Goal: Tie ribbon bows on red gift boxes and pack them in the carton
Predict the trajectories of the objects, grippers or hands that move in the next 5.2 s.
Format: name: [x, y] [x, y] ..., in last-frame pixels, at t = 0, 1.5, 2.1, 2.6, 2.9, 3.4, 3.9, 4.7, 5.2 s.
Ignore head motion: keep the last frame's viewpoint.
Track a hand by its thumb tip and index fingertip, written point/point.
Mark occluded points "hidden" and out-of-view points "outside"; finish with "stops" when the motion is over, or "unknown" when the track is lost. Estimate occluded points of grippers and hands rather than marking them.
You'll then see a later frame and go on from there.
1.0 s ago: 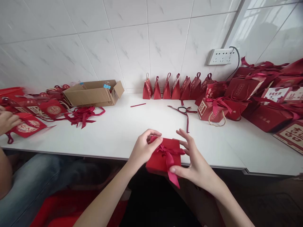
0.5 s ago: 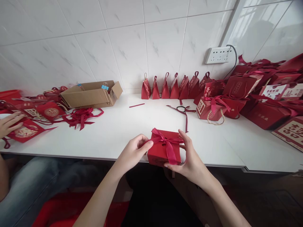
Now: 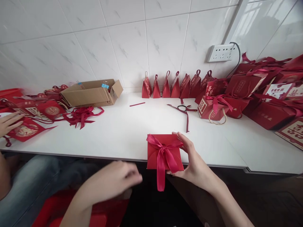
plain red gift box with bow: [164, 153] [167, 148] [165, 144] [165, 142] [165, 140] [167, 142] [167, 142] [174, 147] [173, 144]
left hand: [144, 175]/[140, 182] [156, 143]/[158, 146] [147, 141]/[152, 147] [148, 137]/[152, 140] [154, 137]/[150, 136] [169, 139]/[156, 128] [170, 139]/[157, 129] [169, 140]/[160, 130] [160, 137]/[159, 143]
right hand: [169, 169]/[178, 133] [179, 140]/[180, 146] [180, 136]/[180, 145] [183, 133]/[184, 143] [179, 139]/[178, 135] [180, 151]/[182, 140] [180, 156]/[177, 164] [196, 148]/[191, 153] [192, 138]/[191, 146]

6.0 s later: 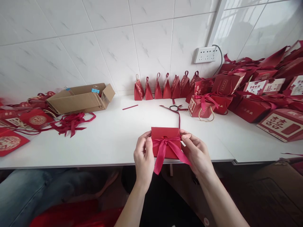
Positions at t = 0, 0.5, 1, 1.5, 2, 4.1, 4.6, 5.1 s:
plain red gift box with bow: [166, 143] [179, 146] [256, 160] hidden hidden outside outside hidden
left hand: [149, 137]/[153, 134] [160, 137]/[161, 137] [275, 202]/outside [272, 178]/[264, 181] unknown
right hand: [185, 135]/[182, 141] [182, 162]/[201, 131] [247, 172]/outside unknown

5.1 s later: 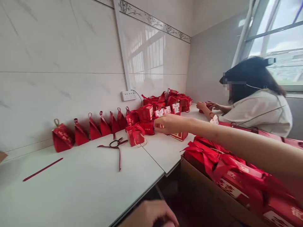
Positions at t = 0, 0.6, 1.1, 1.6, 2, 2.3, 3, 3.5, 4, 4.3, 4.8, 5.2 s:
red gift box with gold rope handle: [136, 135] [98, 143] [93, 163] [89, 163] [104, 149] [110, 142] [104, 146] [104, 143] [91, 169] [90, 169] [94, 166] [95, 162]
long dark red ribbon strip: [119, 154] [119, 154] [119, 154] [119, 154] [119, 154] [119, 154] [119, 154] [119, 154] [119, 154] [118, 162] [123, 147] [123, 147]
left hand: [164, 213]/[164, 210] [88, 158]/[80, 151] [95, 164]/[84, 154] unknown
right hand: [158, 130]/[158, 130] [97, 154]/[109, 129] [99, 149]/[105, 151] [95, 164]/[101, 150] [101, 158]/[111, 142] [105, 151]/[117, 136] [98, 158]/[110, 137] [102, 154]/[116, 130] [98, 176]/[101, 149] [118, 154]/[120, 154] [109, 142]/[114, 145] [101, 150]/[109, 152]

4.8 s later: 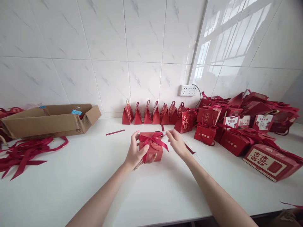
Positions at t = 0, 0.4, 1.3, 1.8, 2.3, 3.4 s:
red gift box with gold rope handle: [151, 147] [154, 144] [152, 144] [151, 142] [150, 140] [153, 141]
left hand: [148, 144]/[140, 131] [153, 148]/[145, 132] [147, 137]/[144, 140] [145, 136]/[143, 139] [143, 135]/[141, 139] [156, 150]/[154, 152]
right hand: [168, 131]/[170, 135] [161, 136]/[167, 141] [161, 139]/[165, 143] [159, 139]/[162, 143] [160, 137]/[163, 142] [155, 152]/[159, 127]

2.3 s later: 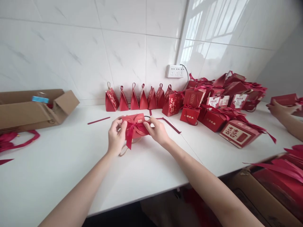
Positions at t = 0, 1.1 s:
left hand: [125, 122]/[124, 127] [140, 136]/[138, 138]
right hand: [144, 123]/[147, 127] [140, 138]/[143, 113]

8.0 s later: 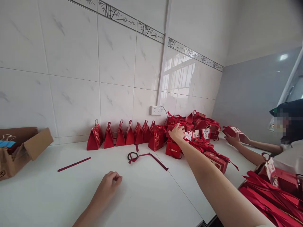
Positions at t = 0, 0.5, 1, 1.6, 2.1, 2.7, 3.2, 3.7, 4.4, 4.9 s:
red gift box with gold lettering: [174, 131] hidden hidden [120, 167] [122, 166] [120, 162] [121, 165] [120, 167] [122, 166] [121, 165]
left hand: [121, 175]/[116, 185] [123, 184]/[124, 186] [108, 170]/[112, 172] [113, 170]/[111, 158] [112, 166]/[110, 173] [118, 171]/[115, 178] [113, 165]/[106, 163] [113, 164]/[107, 169] [113, 167]/[106, 172] [112, 165]/[108, 166]

